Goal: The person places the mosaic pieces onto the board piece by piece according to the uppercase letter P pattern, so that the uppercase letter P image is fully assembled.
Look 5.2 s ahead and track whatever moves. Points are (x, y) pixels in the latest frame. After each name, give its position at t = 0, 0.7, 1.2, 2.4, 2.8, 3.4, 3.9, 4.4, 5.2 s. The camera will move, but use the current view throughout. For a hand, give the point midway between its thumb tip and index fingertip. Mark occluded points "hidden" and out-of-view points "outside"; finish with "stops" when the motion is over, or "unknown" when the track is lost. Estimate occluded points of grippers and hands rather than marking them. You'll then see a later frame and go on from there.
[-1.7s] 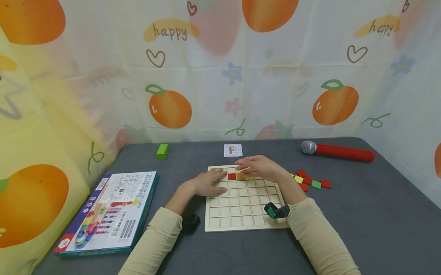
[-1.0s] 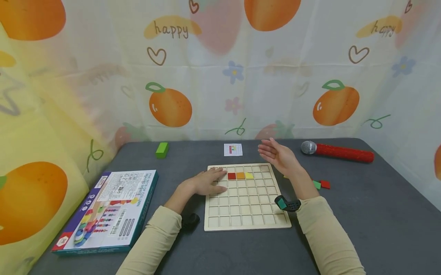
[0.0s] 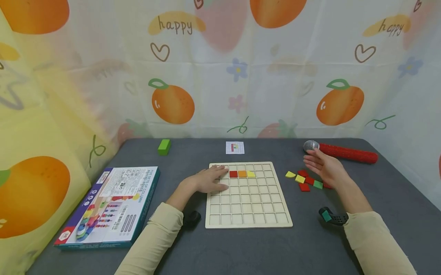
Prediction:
red square mosaic tile: (327, 186) (327, 186) (327, 186) (330, 182) (329, 178) (318, 173) (298, 176) (284, 179) (265, 180)
right hand: (305, 150) (316, 161) (315, 165) (321, 180) (322, 179) (313, 173) (293, 174) (280, 176) (260, 176)

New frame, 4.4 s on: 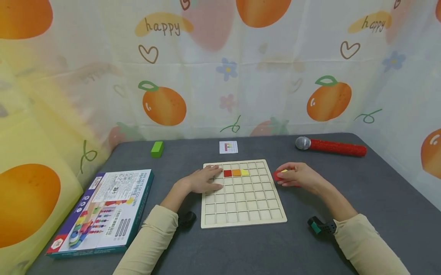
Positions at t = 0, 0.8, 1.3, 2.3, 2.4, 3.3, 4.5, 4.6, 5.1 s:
red square mosaic tile: (277, 176) (258, 178) (248, 178) (236, 179) (235, 179) (230, 180) stops
right hand: (273, 173) (254, 174) (246, 174) (233, 177) (232, 177) (227, 176) (228, 174) (229, 173) (248, 161)

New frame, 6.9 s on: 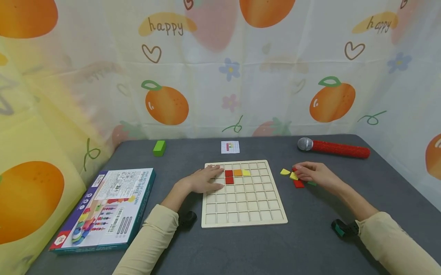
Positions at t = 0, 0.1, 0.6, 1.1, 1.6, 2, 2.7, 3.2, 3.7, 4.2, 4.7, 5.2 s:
red square mosaic tile: (298, 184) (298, 184) (298, 184) (297, 187) (297, 186) (298, 184) (296, 178) (284, 178) (271, 180) (259, 182) (249, 185) (243, 186)
right hand: (291, 167) (290, 168) (291, 170) (289, 179) (290, 183) (290, 184) (290, 176) (280, 177) (267, 178) (255, 181) (245, 184) (239, 184)

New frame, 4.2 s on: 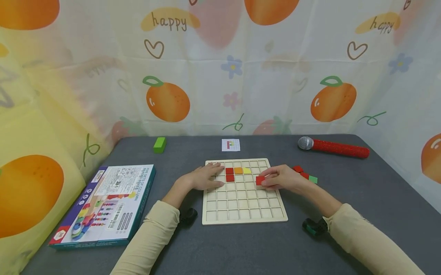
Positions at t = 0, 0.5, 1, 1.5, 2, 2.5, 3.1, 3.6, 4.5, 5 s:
red square mosaic tile: (260, 180) (250, 183) (244, 184) (239, 185) (237, 185) (235, 185) (234, 184) (231, 185) stops
right hand: (256, 179) (246, 182) (240, 182) (235, 183) (233, 183) (231, 183) (229, 182) (228, 182) (227, 181) (231, 178)

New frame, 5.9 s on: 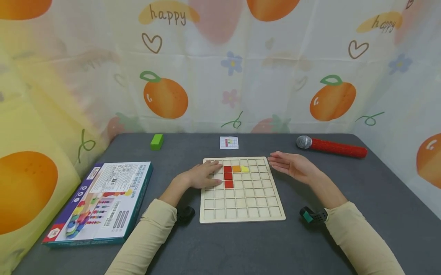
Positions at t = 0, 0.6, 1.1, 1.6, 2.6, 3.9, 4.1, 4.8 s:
red square mosaic tile: (302, 175) (302, 175) (302, 175) (302, 175) (301, 175) (305, 169) (305, 168) (291, 165)
right hand: (268, 154) (294, 152) (297, 159) (295, 162) (295, 172) (297, 169) (299, 167) (288, 164)

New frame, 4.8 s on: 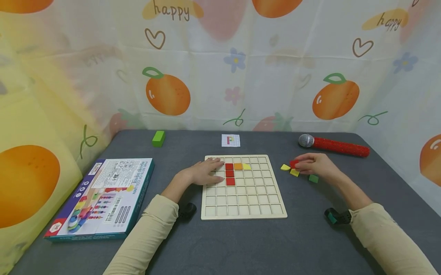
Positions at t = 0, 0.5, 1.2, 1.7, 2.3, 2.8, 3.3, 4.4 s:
red square mosaic tile: (294, 163) (282, 167) (260, 174) (250, 178) (241, 184) (236, 187) (233, 188) (231, 190)
right hand: (291, 163) (279, 165) (257, 173) (247, 177) (237, 182) (232, 185) stops

